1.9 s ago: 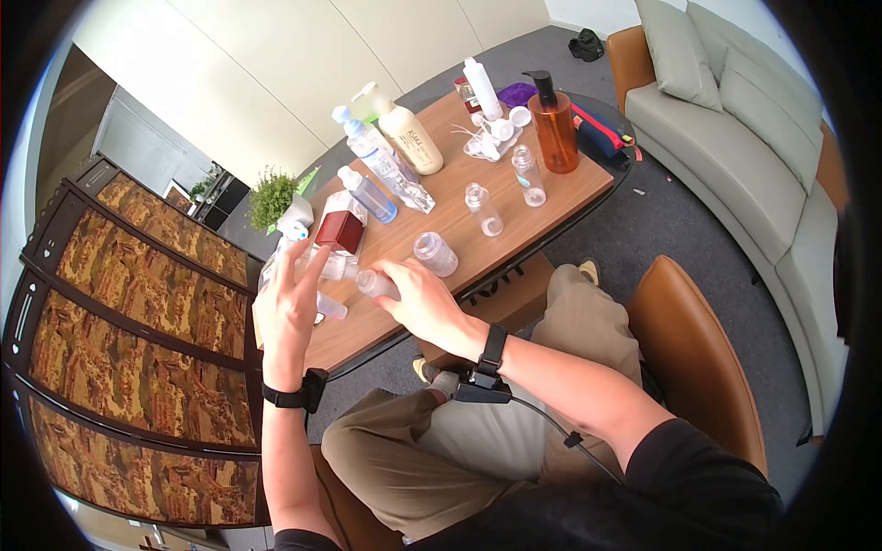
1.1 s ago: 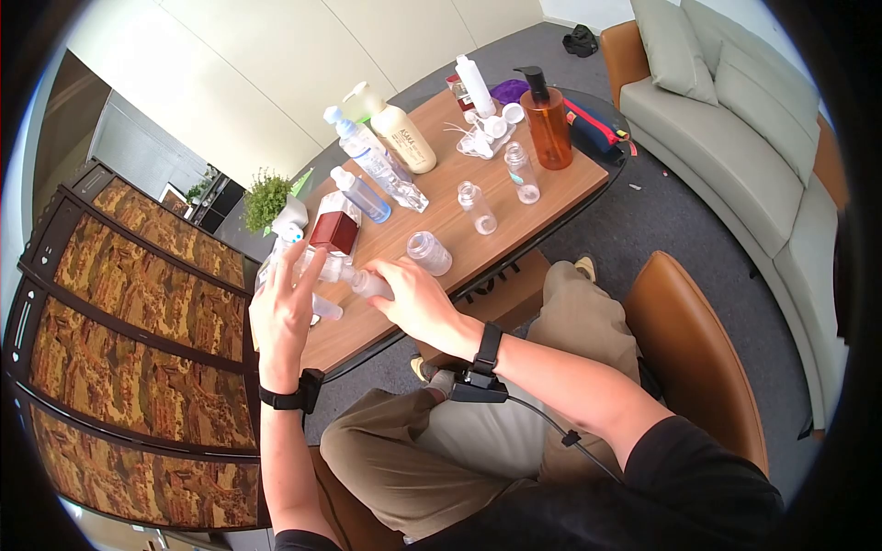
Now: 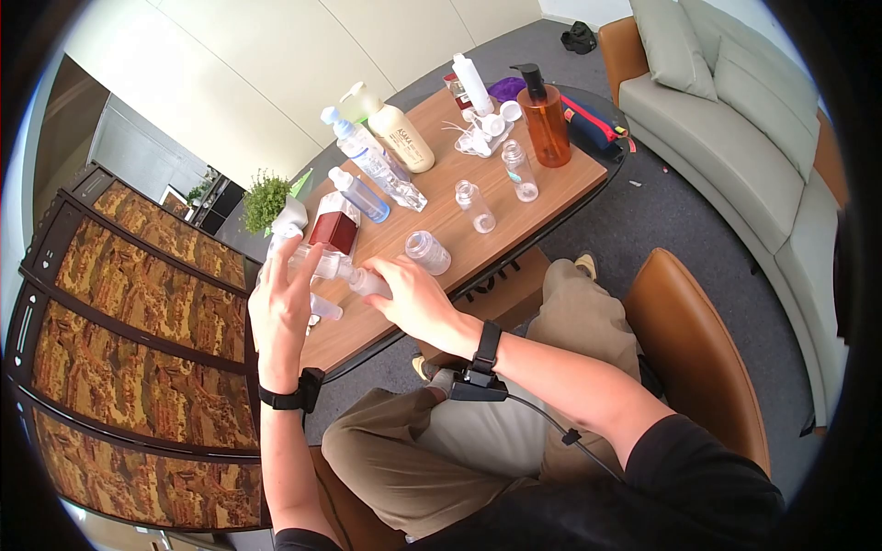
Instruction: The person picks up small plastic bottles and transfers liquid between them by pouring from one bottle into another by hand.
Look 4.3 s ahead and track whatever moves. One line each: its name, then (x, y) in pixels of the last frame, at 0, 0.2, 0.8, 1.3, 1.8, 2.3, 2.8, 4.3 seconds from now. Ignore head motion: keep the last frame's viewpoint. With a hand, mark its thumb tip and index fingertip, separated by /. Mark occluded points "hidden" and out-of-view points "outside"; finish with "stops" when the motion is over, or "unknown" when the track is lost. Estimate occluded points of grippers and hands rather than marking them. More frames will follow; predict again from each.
slim clear plastic bottle: (321, 263) (322, 262) (314, 264) (300, 263) stops
left hand: (297, 281)/(316, 244) (296, 279)/(313, 243) (304, 280)/(314, 246) (290, 278)/(297, 244) (291, 285)/(296, 246) (292, 284)/(296, 250) stops
right hand: (367, 298)/(369, 272) (367, 298)/(369, 271) (367, 297)/(368, 267) (365, 293)/(352, 267) (365, 295)/(352, 265) (367, 297)/(354, 268) stops

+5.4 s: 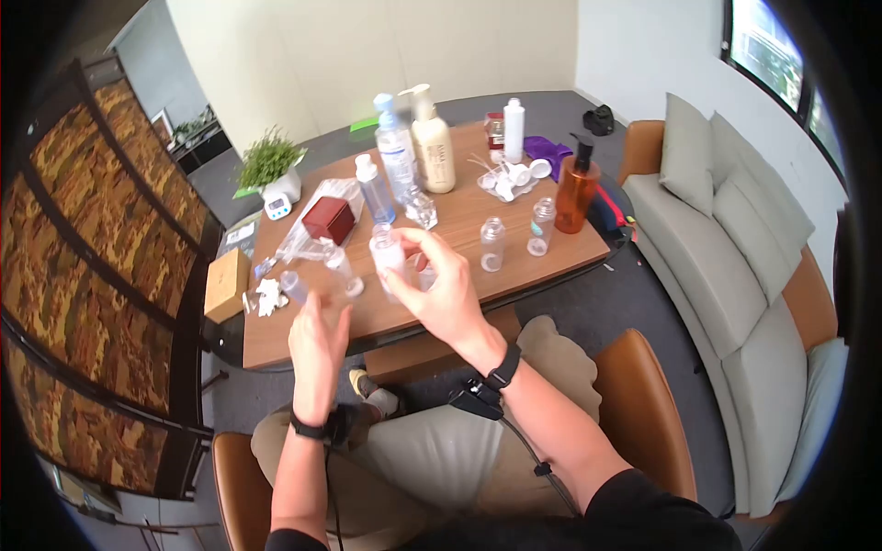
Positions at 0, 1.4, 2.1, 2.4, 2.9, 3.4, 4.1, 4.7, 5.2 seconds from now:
frosted plastic bottle: (390, 260) (558, 195) (419, 246) (381, 272) stops
small clear plastic bottle: (492, 244) (490, 242) (367, 307) (344, 305) (340, 307) (346, 307) (350, 308) stops
left hand: (347, 309)/(328, 296) (507, 252)/(482, 235) (377, 318)/(353, 300) (357, 313)/(333, 295) (358, 317)/(337, 295) (365, 317)/(342, 294) (367, 316)/(343, 294) stops
right hand: (384, 272)/(393, 234) (551, 197)/(564, 169) (412, 262)/(417, 222) (375, 294)/(367, 253) (381, 293)/(359, 257) (389, 285)/(360, 260) (391, 282)/(361, 260) stops

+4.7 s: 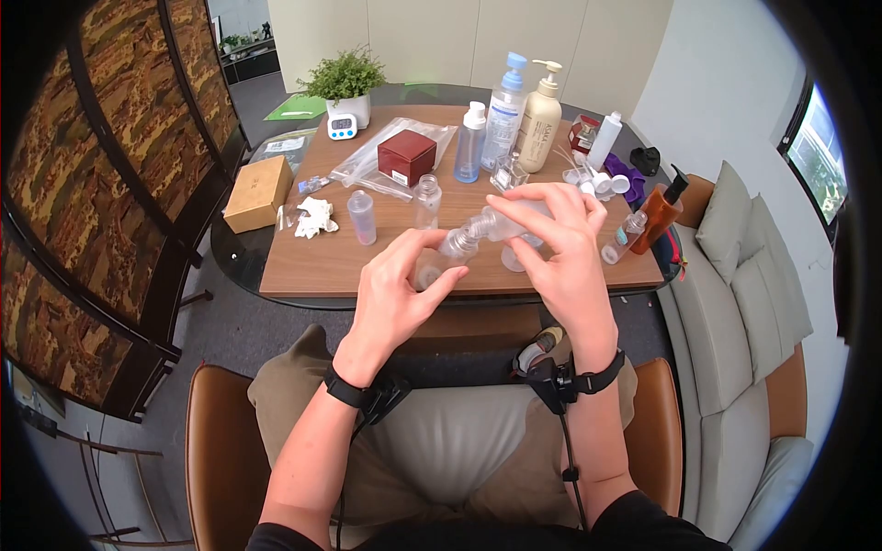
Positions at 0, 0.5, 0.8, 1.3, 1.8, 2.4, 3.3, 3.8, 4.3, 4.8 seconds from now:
small clear plastic bottle: (446, 255) (448, 256) (449, 256) (451, 257) (455, 259) (465, 264) (467, 269) (468, 267) (467, 268) (453, 255)
right hand: (516, 240)/(494, 204) (517, 242)/(494, 203) (516, 238)/(495, 204) (519, 238)/(497, 204) (520, 237)/(498, 205) (525, 235)/(500, 204) (524, 232)/(501, 207) (523, 232)/(497, 206) (524, 233)/(497, 206) (511, 235)/(514, 190)

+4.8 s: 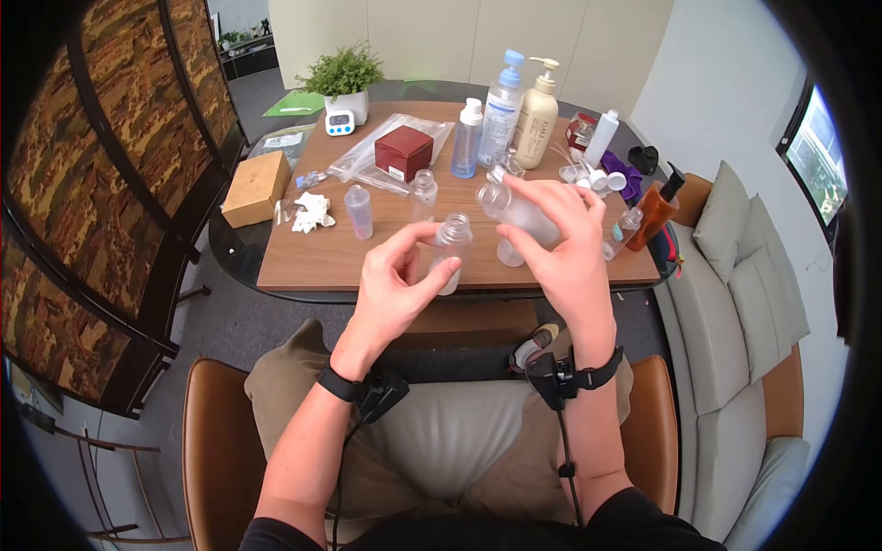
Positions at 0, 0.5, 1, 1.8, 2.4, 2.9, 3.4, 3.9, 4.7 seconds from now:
frosted plastic bottle: (518, 211) (571, 208) (580, 221) (562, 236) (480, 239) (466, 245) (466, 243) hidden hidden
small clear plastic bottle: (448, 249) (457, 248) (476, 205) (483, 192) stops
wide clear plastic bottle: (511, 251) (511, 251) (511, 251) (514, 236) (428, 202) (426, 201) (429, 199) stops
left hand: (456, 265)/(444, 237) (462, 256)/(446, 232) (486, 209)/(467, 192) (536, 244)/(506, 218) (449, 221)/(431, 165) (430, 229)/(428, 172) (432, 225)/(441, 170) (430, 223)/(448, 169) (430, 220)/(454, 171)
right hand: (505, 230)/(508, 185) (571, 194)/(581, 176) (576, 217)/(588, 200) (556, 238)/(568, 218) (470, 252)/(481, 212) (456, 257)/(467, 217) (457, 256)/(469, 217) unknown

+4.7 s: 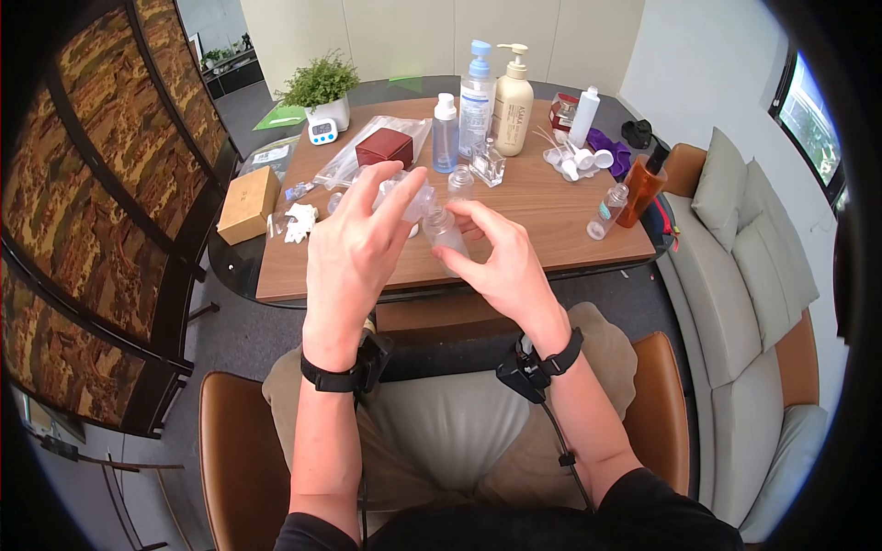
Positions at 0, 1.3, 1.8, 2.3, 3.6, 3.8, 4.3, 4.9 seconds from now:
left hand: (403, 220)/(418, 171) (402, 224)/(423, 173) (397, 220)/(425, 172) (405, 222)/(431, 173) (395, 225)/(442, 176) (396, 224)/(442, 180) (393, 226)/(447, 180) (405, 221)/(455, 181)

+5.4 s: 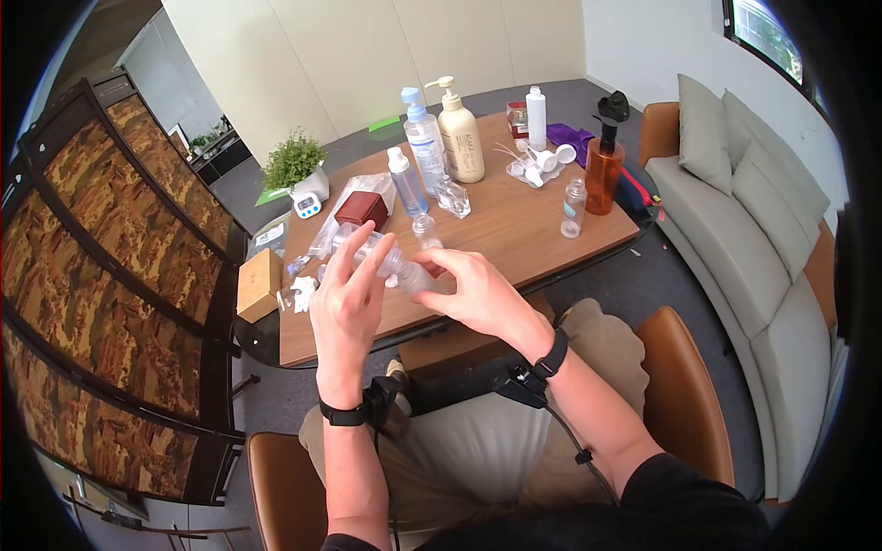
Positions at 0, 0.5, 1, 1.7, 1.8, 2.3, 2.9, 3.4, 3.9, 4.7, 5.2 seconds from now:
frosted plastic bottle: (419, 282) (418, 277) (424, 271) (495, 226) (498, 226) (552, 198) (617, 187) (627, 188) (584, 194) (424, 258) (438, 259)
wide clear plastic bottle: (369, 251) (367, 262) (364, 269) (416, 260) (422, 262) (491, 242) (494, 213) stops
clear bottle with teal label: (573, 208) (573, 208) (573, 208) (573, 208) (573, 208) (573, 208) (573, 208) (571, 205) (490, 254) (385, 298) (400, 298)
left hand: (376, 273)/(391, 234) (378, 274)/(361, 233) (338, 263)/(348, 252) (435, 279)/(409, 242) (442, 280)/(416, 243) (506, 243)/(482, 228) (558, 229)/(534, 206) (590, 215)/(561, 198) (509, 266)/(488, 246) (402, 306)/(379, 287) (420, 306)/(395, 285)
right hand: (416, 297)/(414, 264) (415, 293)/(413, 256) (421, 285)/(418, 243) (487, 229)/(493, 203) (492, 229)/(498, 203) (543, 196)/(555, 171) (611, 185)/(620, 166) (621, 184)/(630, 165) (572, 199)/(582, 170) (418, 281)/(409, 243) (440, 279)/(418, 245)

